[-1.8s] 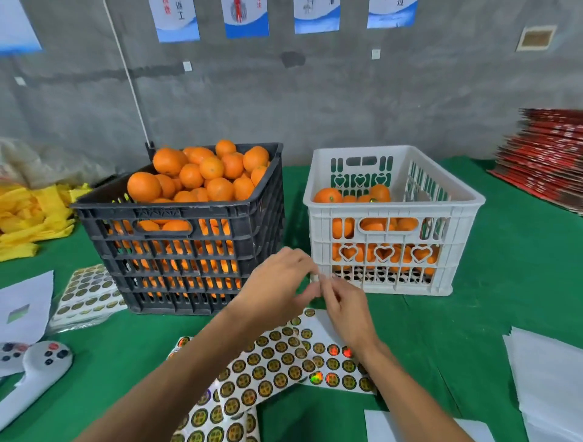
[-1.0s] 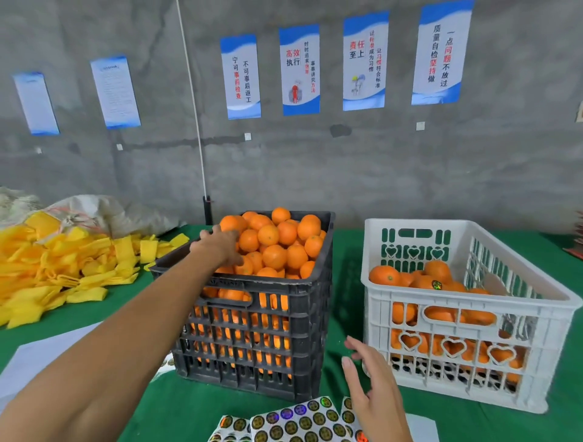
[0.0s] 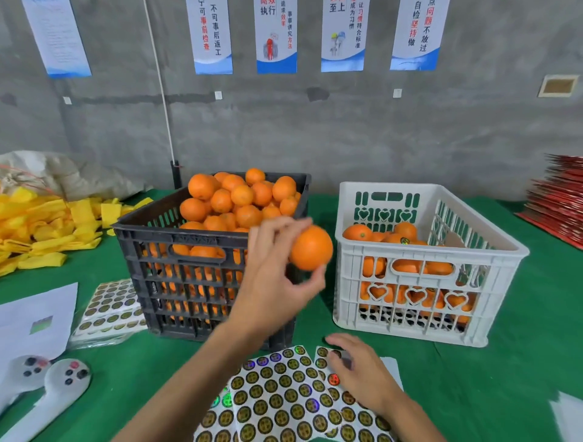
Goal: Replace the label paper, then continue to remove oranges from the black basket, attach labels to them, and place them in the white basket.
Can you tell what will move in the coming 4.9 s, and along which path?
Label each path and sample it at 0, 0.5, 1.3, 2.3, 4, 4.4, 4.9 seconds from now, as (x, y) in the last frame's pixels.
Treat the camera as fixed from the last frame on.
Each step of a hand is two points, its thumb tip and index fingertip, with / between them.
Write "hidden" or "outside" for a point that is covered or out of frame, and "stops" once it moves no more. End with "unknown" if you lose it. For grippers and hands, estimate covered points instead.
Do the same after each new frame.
orange: (311, 248) (328, 345) (322, 349) (327, 348) (394, 236) stops
left hand: (322, 269)/(310, 222) (339, 356)/(325, 326) (324, 344)/(314, 332) (326, 336)/(319, 324) (307, 183)/(300, 186) (245, 225)/(237, 193) (253, 201)/(246, 184)
right hand: (327, 350)/(323, 336) (332, 363)/(347, 351) (337, 364)/(341, 353) (345, 354)/(345, 361) (361, 318)/(356, 300) (352, 321)/(349, 305) (350, 324)/(344, 302)

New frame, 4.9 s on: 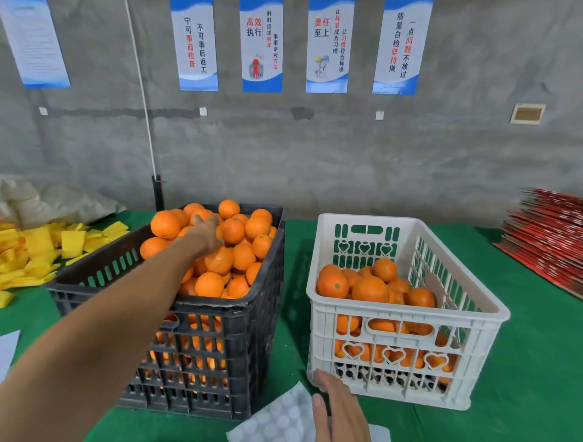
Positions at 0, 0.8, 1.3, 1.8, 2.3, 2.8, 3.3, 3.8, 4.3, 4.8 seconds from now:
orange: hidden (306, 352) (288, 402) (215, 408) (245, 401) (275, 404) (278, 410) (280, 415) (337, 283) (334, 285)
sheet of round gold labels: (276, 421) outside (314, 423) outside outside stops
sheet of round gold labels: (379, 434) (379, 434) (379, 434) (379, 434) (379, 434) outside outside stops
left hand: (223, 240)/(216, 221) (315, 381)/(322, 347) (321, 425)/(301, 386) (247, 421)/(226, 390) (268, 406)/(254, 383) (289, 396)/(277, 383) (293, 404)/(280, 391) (279, 412)/(281, 394) (358, 298)/(327, 265) (272, 251)/(258, 240)
right hand: (322, 389)/(316, 362) (336, 402)/(314, 399) (325, 394)/(323, 388) (300, 419)/(290, 418) (291, 420)/(282, 417) (296, 429)/(310, 423) (314, 405)/(310, 419) (308, 409)/(293, 413) (337, 396)/(316, 391) (334, 397)/(315, 388)

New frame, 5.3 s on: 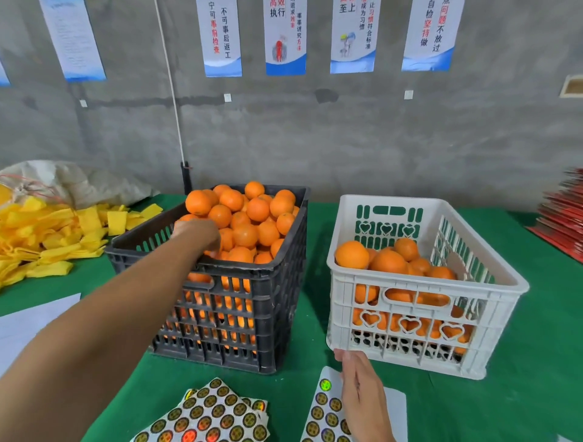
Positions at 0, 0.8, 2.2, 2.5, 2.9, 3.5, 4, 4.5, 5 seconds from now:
orange: hidden (304, 250) (302, 361) (307, 364) (312, 367) (319, 312) (420, 259) hidden hidden
sheet of round gold labels: (342, 412) (342, 412) (348, 432) (349, 432) (345, 425) stops
left hand: (213, 254)/(203, 238) (319, 267)/(305, 226) (309, 359)/(301, 342) (313, 365)/(305, 344) (319, 372)/(311, 348) (327, 318)/(313, 293) (400, 249)/(381, 220) (259, 234)/(254, 230) (243, 266)/(237, 264)
right hand: (349, 356)/(331, 351) (345, 357)/(332, 353) (323, 385)/(318, 384) (331, 378)/(324, 386) (330, 362)/(327, 360) (357, 358)/(339, 356) (360, 356)/(343, 351) (344, 361)/(329, 357) (338, 360)/(324, 360)

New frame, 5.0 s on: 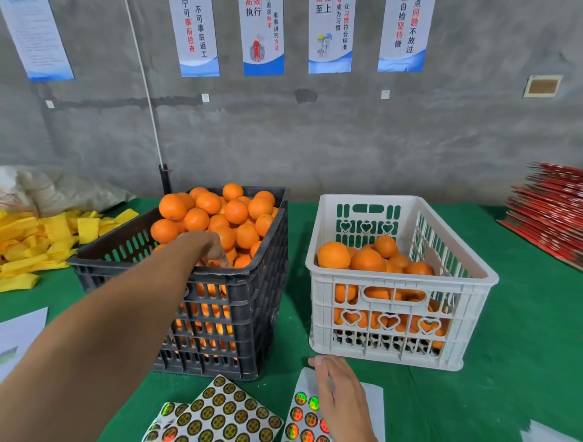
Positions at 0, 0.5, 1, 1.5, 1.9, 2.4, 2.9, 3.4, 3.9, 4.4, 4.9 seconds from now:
orange: hidden hidden (300, 318) (277, 366) (280, 365) (277, 366) (277, 367) (294, 379) (292, 376) (297, 336) (379, 233)
sheet of round gold labels: (323, 412) (323, 412) (323, 412) (327, 438) (327, 430) (326, 432) (325, 435) (329, 428) stops
left hand: (221, 271)/(215, 268) (244, 237)/(223, 220) (299, 331)/(296, 304) (273, 364)/(276, 363) (272, 363)/(277, 357) (269, 362)/(275, 357) (269, 361)/(276, 356) (290, 374)/(292, 362) (287, 372)/(290, 358) (301, 331)/(302, 322) (404, 252)/(371, 213)
right hand: (320, 362)/(306, 363) (318, 363)/(304, 368) (320, 372)/(309, 376) (292, 414)/(298, 379) (294, 405)/(300, 379) (297, 395)/(296, 393) (299, 394)/(296, 394) (311, 360)/(317, 377) (324, 360)/(298, 365) (351, 344)/(324, 331) (354, 345)/(343, 327)

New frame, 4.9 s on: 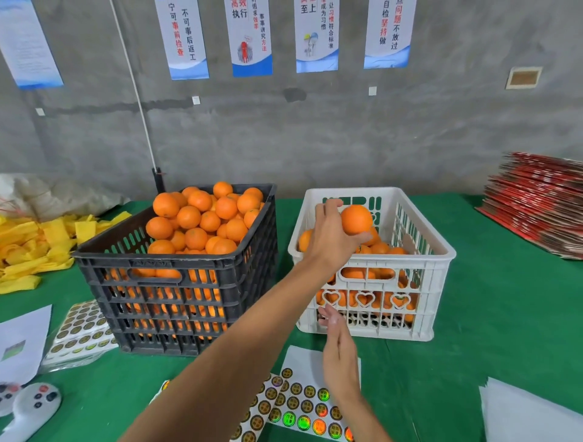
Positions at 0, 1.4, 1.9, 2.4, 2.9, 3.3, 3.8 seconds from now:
orange: (356, 221) (399, 251) stops
orange: hidden hidden (278, 303) (264, 347) (265, 350) (273, 352) (277, 297)
left hand: (371, 234)/(343, 201) (239, 221)/(225, 205) (285, 309)/(276, 288) (268, 344)/(263, 332) (270, 350)/(264, 333) (280, 355)/(272, 335) (290, 308)/(274, 279)
right hand: (332, 319)/(322, 304) (303, 317)/(304, 299) (300, 357)/(291, 342) (278, 380)/(283, 356) (286, 367)/(283, 366) (285, 348)/(283, 345) (319, 319)/(312, 303)

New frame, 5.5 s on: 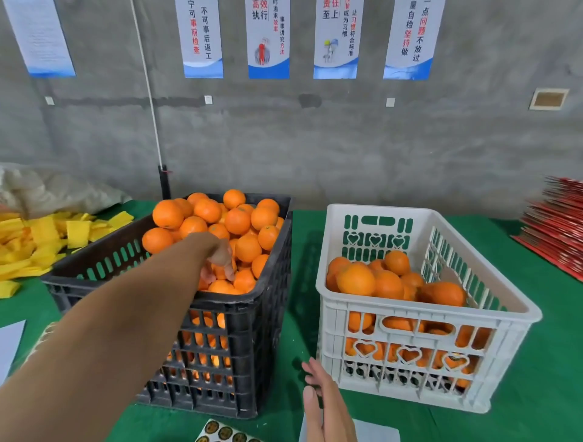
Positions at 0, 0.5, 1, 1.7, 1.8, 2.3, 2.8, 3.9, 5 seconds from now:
orange: hidden hidden (304, 319) (325, 418) (316, 414) (284, 401) (289, 401) (296, 364) (440, 295)
sheet of round gold labels: (360, 432) (360, 432) (360, 432) (360, 432) outside outside outside outside outside

